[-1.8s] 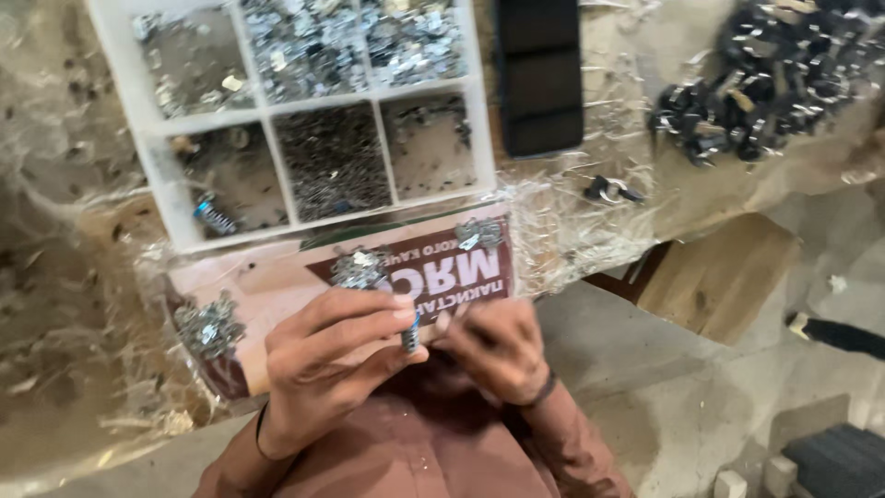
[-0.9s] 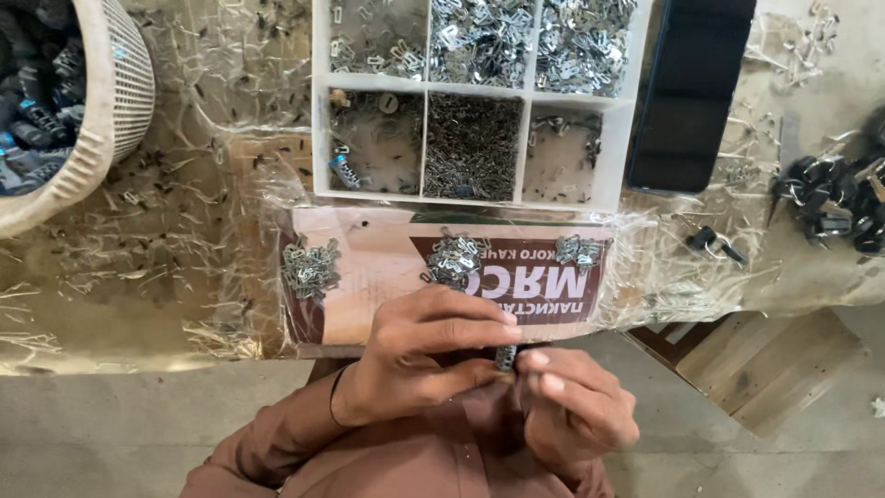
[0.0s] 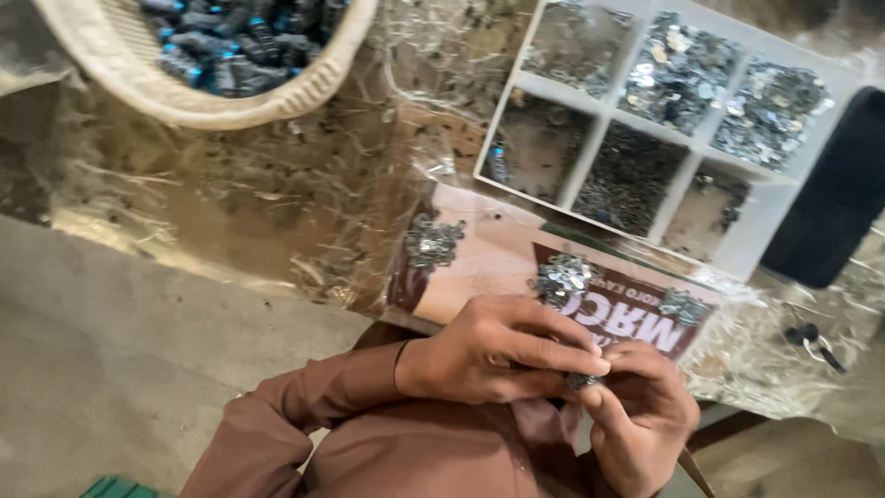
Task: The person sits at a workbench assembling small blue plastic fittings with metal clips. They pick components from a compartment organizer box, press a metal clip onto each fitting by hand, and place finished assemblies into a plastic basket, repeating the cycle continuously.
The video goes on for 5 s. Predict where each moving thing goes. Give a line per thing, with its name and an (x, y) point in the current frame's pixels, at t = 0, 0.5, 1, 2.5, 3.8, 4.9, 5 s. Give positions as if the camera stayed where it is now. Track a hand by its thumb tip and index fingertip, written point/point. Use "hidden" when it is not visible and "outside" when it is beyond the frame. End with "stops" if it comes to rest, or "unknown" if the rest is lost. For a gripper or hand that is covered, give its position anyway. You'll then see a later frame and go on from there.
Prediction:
grey lock cylinder with blue end: (582, 379) (406, 281) (545, 367) (528, 312) (554, 347) (576, 371) (576, 370)
left hand: (563, 385)/(586, 362) (416, 300)/(396, 260) (530, 369)/(555, 339) (523, 331)/(528, 289) (543, 366)/(559, 329) (555, 380)/(585, 343) (553, 380)/(587, 348)
right hand: (587, 381)/(609, 354) (441, 324)/(480, 259) (557, 376)/(577, 372) (510, 360)/(570, 301) (554, 372)/(560, 356) (576, 375)/(593, 376) (572, 377)/(590, 376)

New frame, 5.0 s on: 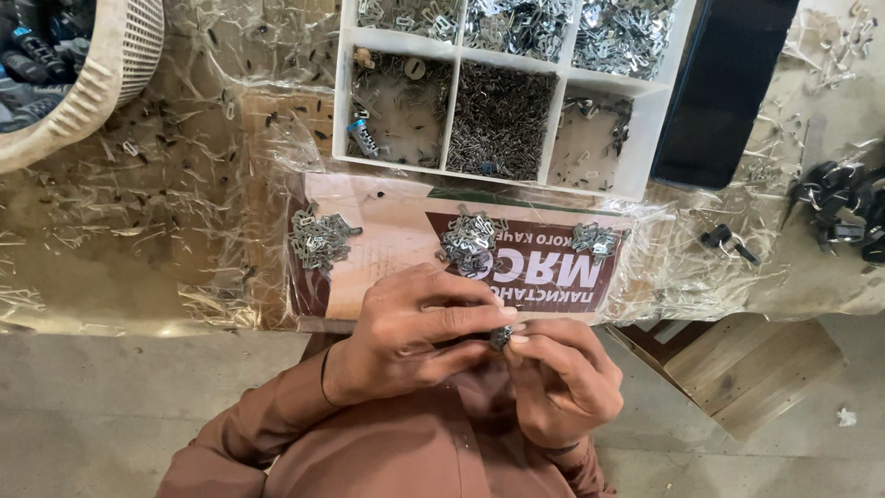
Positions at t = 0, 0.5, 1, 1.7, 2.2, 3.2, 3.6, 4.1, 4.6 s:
grey lock cylinder with blue end: (501, 336) (469, 316) (501, 335) (506, 346) (505, 341) (528, 319) (514, 327) (500, 320) (611, 127)
black-headed keys on a ring: (726, 241) (726, 241) (726, 241) (726, 241) (726, 241) (577, 322) (562, 336) (532, 322) (667, 143)
left hand: (483, 350)/(503, 312) (457, 328)/(462, 295) (489, 345)/(498, 312) (496, 362)/(506, 316) (490, 352)/(507, 316) (519, 319)/(530, 301) (511, 331)/(515, 310) (493, 335)/(480, 302) (416, 330)/(376, 271)
right hand: (509, 340)/(523, 336) (482, 327)/(510, 277) (539, 341)/(553, 337) (520, 356)/(534, 351) (525, 351)/(542, 322) (569, 332)/(593, 310) (555, 338)/(579, 318) (517, 330)/(530, 305) (654, 173)/(638, 144)

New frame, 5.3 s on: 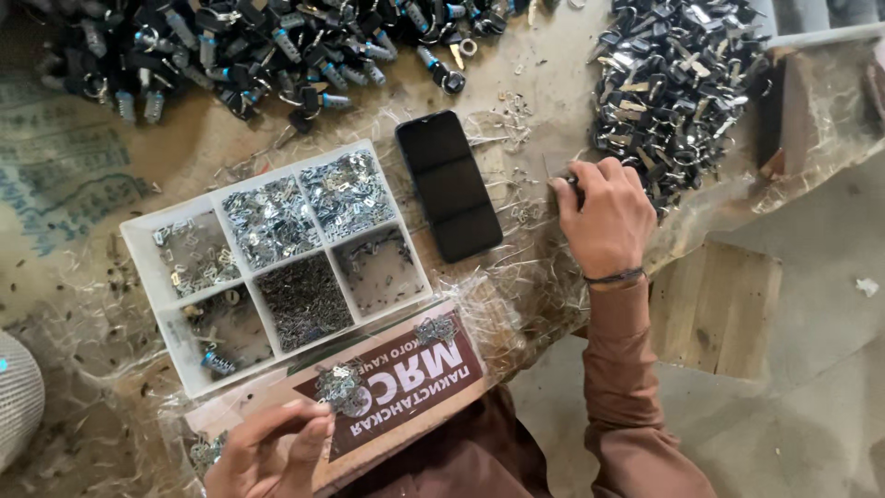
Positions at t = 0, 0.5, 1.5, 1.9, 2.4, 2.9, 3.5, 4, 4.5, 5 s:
grey lock cylinder with blue end: (219, 364) (219, 364) (219, 364) (203, 342) (261, 366) (335, 396) (240, 324) (251, 306) (253, 312) (262, 321)
black-headed keys on a ring: (573, 185) (566, 156) (594, 162) (613, 214) (514, 268) stops
left hand: (321, 424)/(291, 408) (347, 425)/(324, 408) (202, 357)/(223, 349) (158, 375)/(175, 332) (211, 348)/(225, 333) (318, 442)/(311, 421) (286, 332)/(230, 290) (275, 324)/(236, 284) (279, 334)/(240, 296) (286, 339)/(251, 298)
right hand: (562, 184)/(575, 172) (558, 173)/(570, 155) (584, 170)/(587, 157) (627, 208)/(637, 205) (525, 271)/(540, 264) (373, 389)/(369, 361) (317, 301)/(322, 289) (308, 285)/(309, 283) (303, 301)/(301, 294) (311, 306)/(307, 295)

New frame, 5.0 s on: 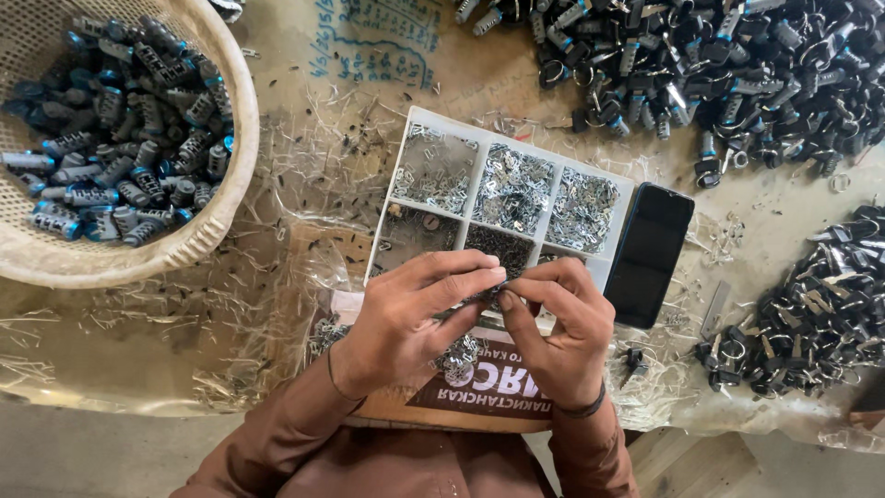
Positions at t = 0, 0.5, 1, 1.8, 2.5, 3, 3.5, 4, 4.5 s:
grey lock cylinder with blue end: (491, 293) (495, 300) (497, 296) (503, 308) (502, 303) (500, 301) (499, 295) (494, 296) (491, 296)
left hand: (476, 310)/(499, 271) (474, 316)/(500, 279) (479, 313)/(498, 279) (484, 319)/(508, 292) (485, 320)/(502, 287) (483, 315)/(500, 285) (477, 319)/(502, 290) (484, 312)/(494, 279) (482, 313)/(489, 273)
right hand: (504, 295)/(513, 287) (509, 306)/(511, 299) (514, 302)/(515, 295) (513, 315)/(518, 301) (521, 309)/(522, 300) (505, 312)/(522, 298) (503, 304)/(516, 297) (508, 299)/(513, 291) (518, 304)/(522, 300)

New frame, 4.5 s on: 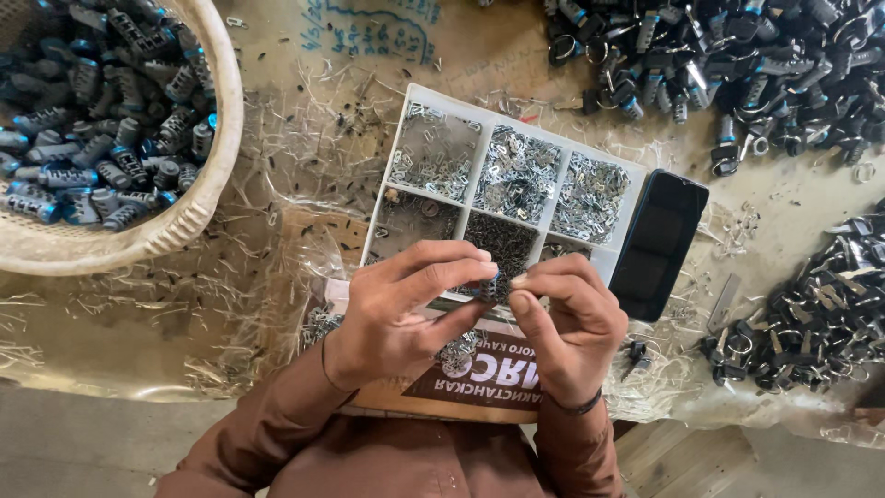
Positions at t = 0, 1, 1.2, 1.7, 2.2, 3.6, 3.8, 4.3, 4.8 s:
grey lock cylinder with blue end: (489, 286) (494, 295) (492, 298) (486, 294) (480, 272) (476, 265) (475, 267) (479, 274) (465, 308)
left hand: (480, 304)/(488, 263) (480, 313)/(491, 273) (481, 316)/(493, 279) (483, 310)/(494, 277) (475, 288)/(479, 249) (471, 291)/(468, 248) (474, 288)/(465, 244) (473, 294)/(476, 253) (468, 328)/(462, 291)
right hand: (518, 295)/(522, 290) (521, 296)/(519, 290) (511, 298)/(514, 290) (531, 285)/(541, 271) (492, 254)/(493, 243) (507, 273)/(513, 259) (508, 261)/(514, 253) (497, 282)/(498, 276) (470, 331)/(482, 301)

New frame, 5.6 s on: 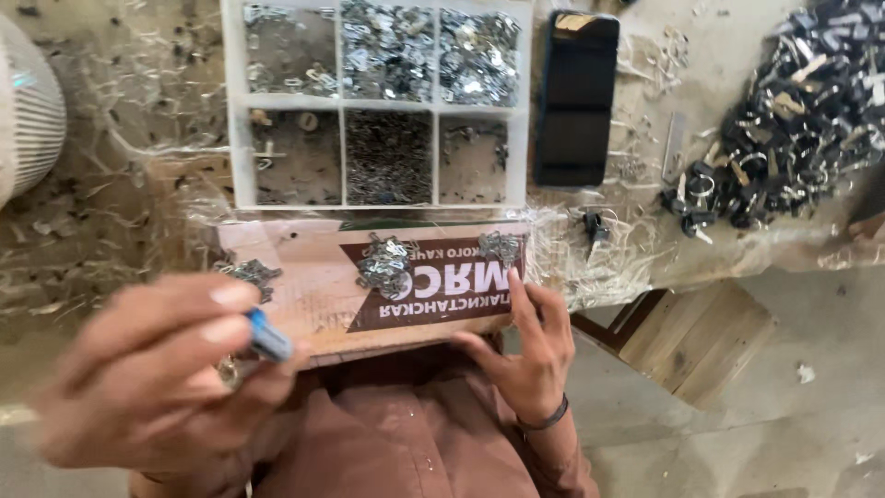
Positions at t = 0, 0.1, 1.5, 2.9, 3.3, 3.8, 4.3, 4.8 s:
grey lock cylinder with blue end: (268, 336) (345, 342) (436, 358) (423, 348) (432, 354) (439, 357) (439, 342) (425, 329)
left hand: (284, 352)/(237, 328) (356, 360)/(331, 339) (430, 369)/(439, 335) (408, 365)/(417, 327) (419, 375)/(430, 332) (425, 370)/(445, 333) (431, 359)/(440, 320) (416, 349)/(425, 311)
right hand: (457, 335)/(511, 277) (451, 342)/(503, 285) (460, 354)/(469, 333) (447, 356)/(469, 357) (456, 341)/(471, 350) (455, 360)/(464, 336) (458, 357)/(465, 330) (480, 339)/(499, 334)

